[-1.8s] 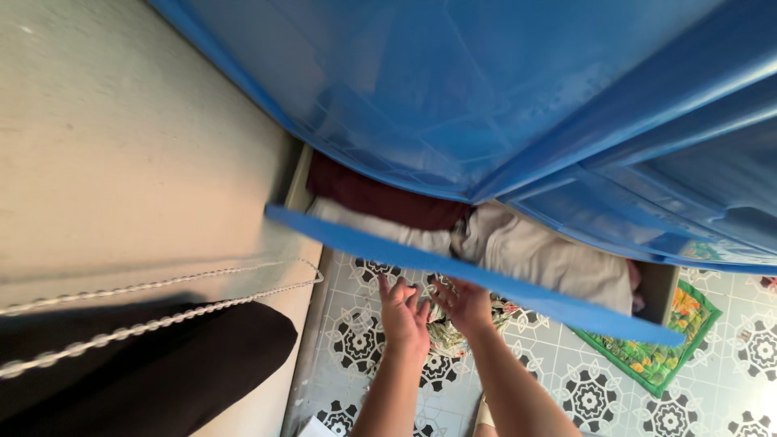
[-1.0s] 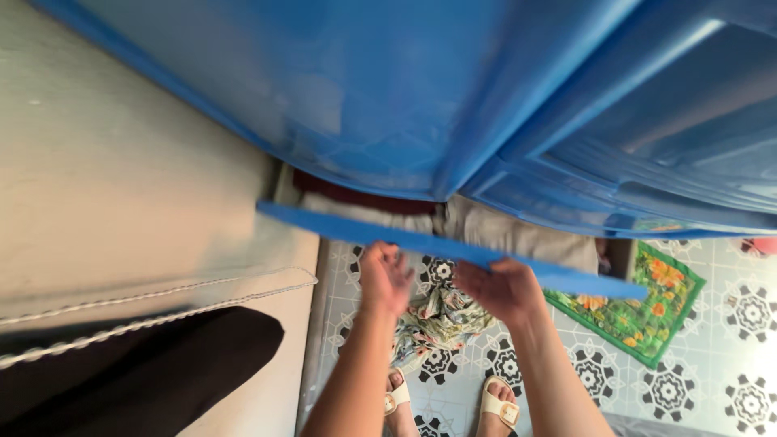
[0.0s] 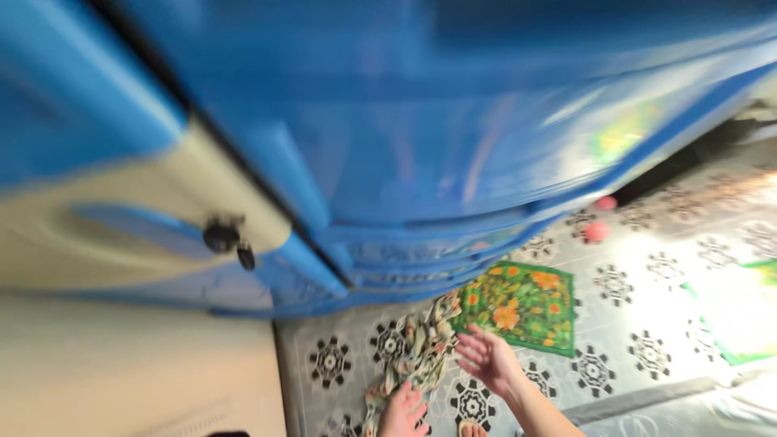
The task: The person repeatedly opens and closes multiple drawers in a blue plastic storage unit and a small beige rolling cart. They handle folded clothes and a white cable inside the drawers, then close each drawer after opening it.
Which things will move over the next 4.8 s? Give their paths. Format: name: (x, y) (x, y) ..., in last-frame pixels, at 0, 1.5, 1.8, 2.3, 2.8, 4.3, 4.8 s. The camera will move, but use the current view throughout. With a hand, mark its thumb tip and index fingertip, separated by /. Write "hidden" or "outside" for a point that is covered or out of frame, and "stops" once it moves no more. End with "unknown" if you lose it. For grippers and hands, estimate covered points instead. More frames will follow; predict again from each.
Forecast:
smoky drawer with white clothes: hidden (653, 127) (666, 118) (692, 154) (691, 155) (602, 143) (602, 143)
smoky drawer with gray and blue clothes: hidden (657, 139) (657, 139) hidden hidden (582, 170) (600, 190)
left hand: (406, 377)/(417, 389) (662, 126)/(588, 121) (653, 130)/(583, 116) (639, 195)/(624, 197) (637, 183)/(629, 188) (602, 193)/(577, 189) (605, 201)/(576, 196)
right hand: (480, 330)/(469, 323) (637, 111)/(621, 113) (671, 109)/(652, 107) (712, 175)/(682, 172) (683, 181)/(666, 176) (594, 176)/(590, 170) (609, 219)/(600, 218)

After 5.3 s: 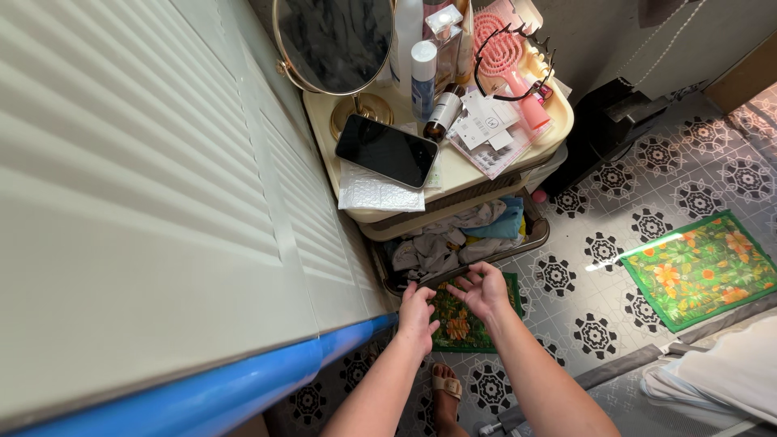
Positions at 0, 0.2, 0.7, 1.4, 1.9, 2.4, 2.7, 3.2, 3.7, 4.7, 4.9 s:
smoky drawer with white clothes: (447, 212) (447, 212) (447, 212) (447, 212) (447, 212) (447, 212) (447, 212) (447, 212) (447, 212) (480, 264) (480, 265)
smoky drawer with gray and blue clothes: (464, 246) (456, 244) (438, 233) hidden hidden (432, 235) stops
smoky drawer with red and striped clothes: (428, 251) (428, 251) (428, 251) (446, 239) (456, 242) (447, 260) (446, 265) (427, 254) (409, 258) stops
left hand: (433, 295)/(413, 283) (432, 294)/(403, 283) (432, 284)/(405, 276) (434, 244)/(421, 237) (431, 234)/(426, 220) (427, 279)/(415, 277) (428, 297)/(418, 290) (422, 306)/(412, 300) (420, 308)/(414, 301) (436, 303)/(437, 281) (438, 304)/(438, 283)
right hand: (472, 265)/(467, 263) (470, 249)/(461, 247) (450, 218)/(447, 213) (446, 233)/(445, 234) (454, 258)/(455, 262) (476, 286)/(471, 284) (459, 283)/(459, 285) (447, 237)/(443, 236) (461, 251)/(453, 241) (511, 299)/(495, 290) (513, 307)/(503, 290)

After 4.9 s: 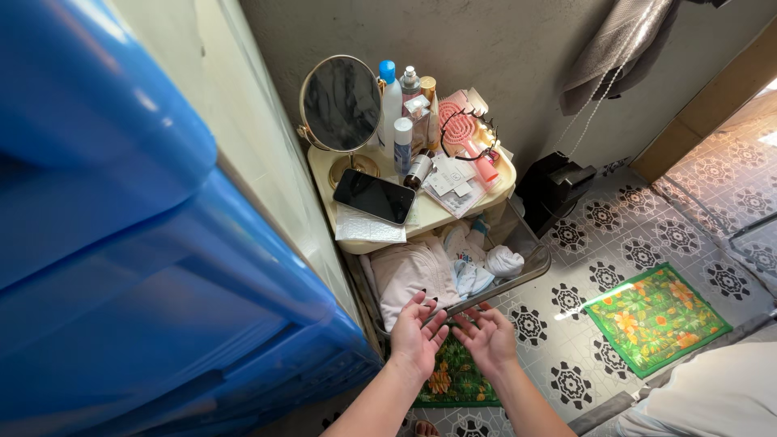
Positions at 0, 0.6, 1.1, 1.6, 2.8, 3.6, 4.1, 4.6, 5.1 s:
smoky drawer with white clothes: (455, 279) (449, 255) (420, 249) (425, 254) stops
smoky drawer with gray and blue clothes: (414, 280) (414, 280) (414, 280) (429, 273) (445, 301) (430, 273) (428, 267) (434, 268) (425, 273)
left hand: (422, 309)/(421, 294) (417, 308)/(415, 293) (412, 280)/(398, 271) (400, 268)/(386, 260) (392, 250)/(395, 243) (405, 272)/(391, 266) (408, 287)/(397, 282) (408, 295)/(410, 298) (408, 295)/(407, 302)
right hand: (485, 312)/(476, 301) (448, 271)/(452, 262) (420, 247)/(425, 232) (439, 277)/(435, 273) (456, 329)/(451, 331) (437, 279)/(436, 276) (440, 261)/(438, 260) (451, 266)/(466, 261) (436, 264)/(437, 251)

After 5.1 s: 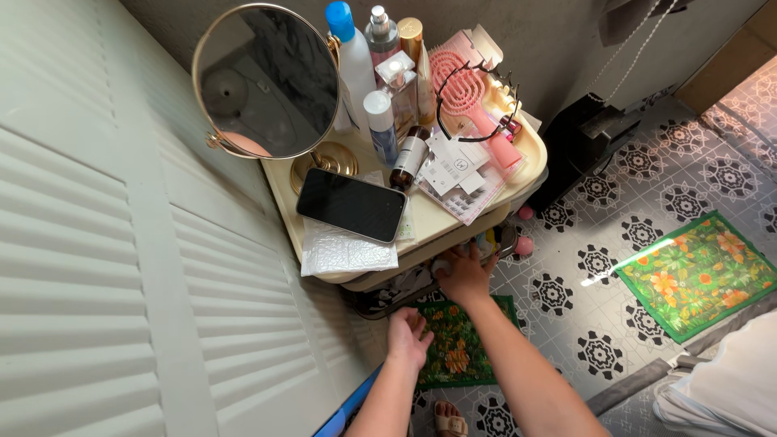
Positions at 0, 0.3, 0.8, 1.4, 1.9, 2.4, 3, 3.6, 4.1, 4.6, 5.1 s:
smoky drawer with gray and blue clothes: (431, 282) (436, 278) (440, 258) (439, 270) (439, 281) stops
smoky drawer with red and striped clothes: hidden hidden hidden (428, 277) (438, 288) (450, 297) (427, 289) (416, 379) stops
left hand: (412, 310)/(411, 318) (410, 305)/(405, 314) (399, 279)/(400, 279) (413, 304)/(403, 294) (422, 321)/(410, 316) (424, 340)/(418, 337) (419, 360)/(412, 350) outside/(387, 433) outside outside outside
right hand: (444, 276)/(444, 256) (465, 282)/(474, 260) (467, 260)/(474, 245) (443, 264)/(438, 265) (457, 293)/(452, 294) (458, 320)/(459, 305) (431, 281)/(433, 271) outside outside outside outside

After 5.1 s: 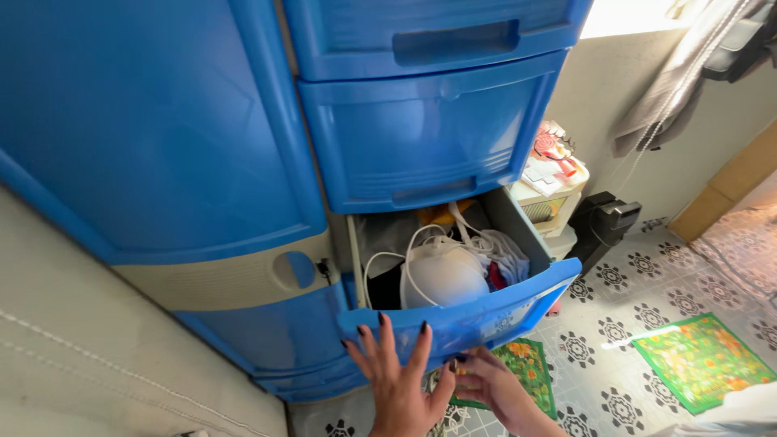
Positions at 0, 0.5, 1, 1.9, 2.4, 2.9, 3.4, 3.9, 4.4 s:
blue drawer with white strapped garments: (455, 310) (445, 293) (423, 243) stops
blue drawer with patterned cloths: (431, 136) (431, 136) (431, 136) (452, 152) (500, 248) (515, 240) (468, 157) (443, 145) (428, 150)
left hand: (445, 369)/(422, 327) (437, 325)/(423, 282) (415, 268)/(396, 224) (432, 272)/(402, 228) (457, 305)/(414, 269) (461, 287)/(407, 250) (442, 203)/(394, 162) (422, 190)/(380, 154) (447, 237)/(442, 206)
right hand: (466, 365)/(458, 354) (466, 323)/(481, 307) (435, 262)/(450, 245) (448, 211)/(438, 215) (483, 338)/(460, 306) (488, 353)/(470, 331) (462, 221)/(463, 187) (453, 209)/(447, 174) (456, 282)/(448, 271)

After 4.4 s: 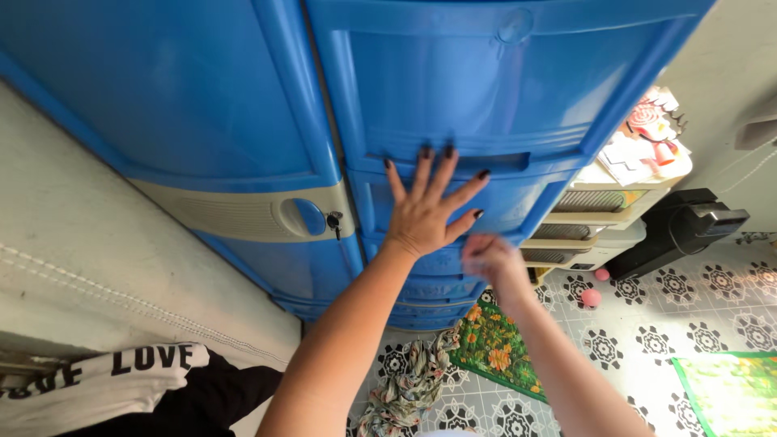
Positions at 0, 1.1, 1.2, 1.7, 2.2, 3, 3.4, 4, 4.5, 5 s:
blue drawer with dark clothes: (439, 262) (447, 265) (448, 270) (449, 323) (448, 278) (438, 263) stops
blue drawer with white and maroon garments: (431, 290) (431, 290) (431, 290) (431, 290) (431, 290) (431, 290) (431, 290) (429, 294) (439, 331) (431, 285)
left hand: (476, 209)/(480, 171) (423, 309)/(425, 273) (418, 329)/(421, 293) (415, 375)/(416, 341) (423, 317)/(419, 281) (430, 288)/(383, 262) (418, 385)/(389, 369) (424, 344)/(400, 319) (401, 339)/(410, 337) (391, 285)/(395, 283)
right hand: (473, 260)/(469, 244) (443, 284)/(435, 283) (440, 294)/(433, 293) (449, 377)/(446, 354) (464, 305)/(469, 269) (467, 292)/(474, 276) (440, 311)/(436, 313) (435, 309)/(432, 304) (457, 375)/(459, 365) (467, 286)/(458, 283)

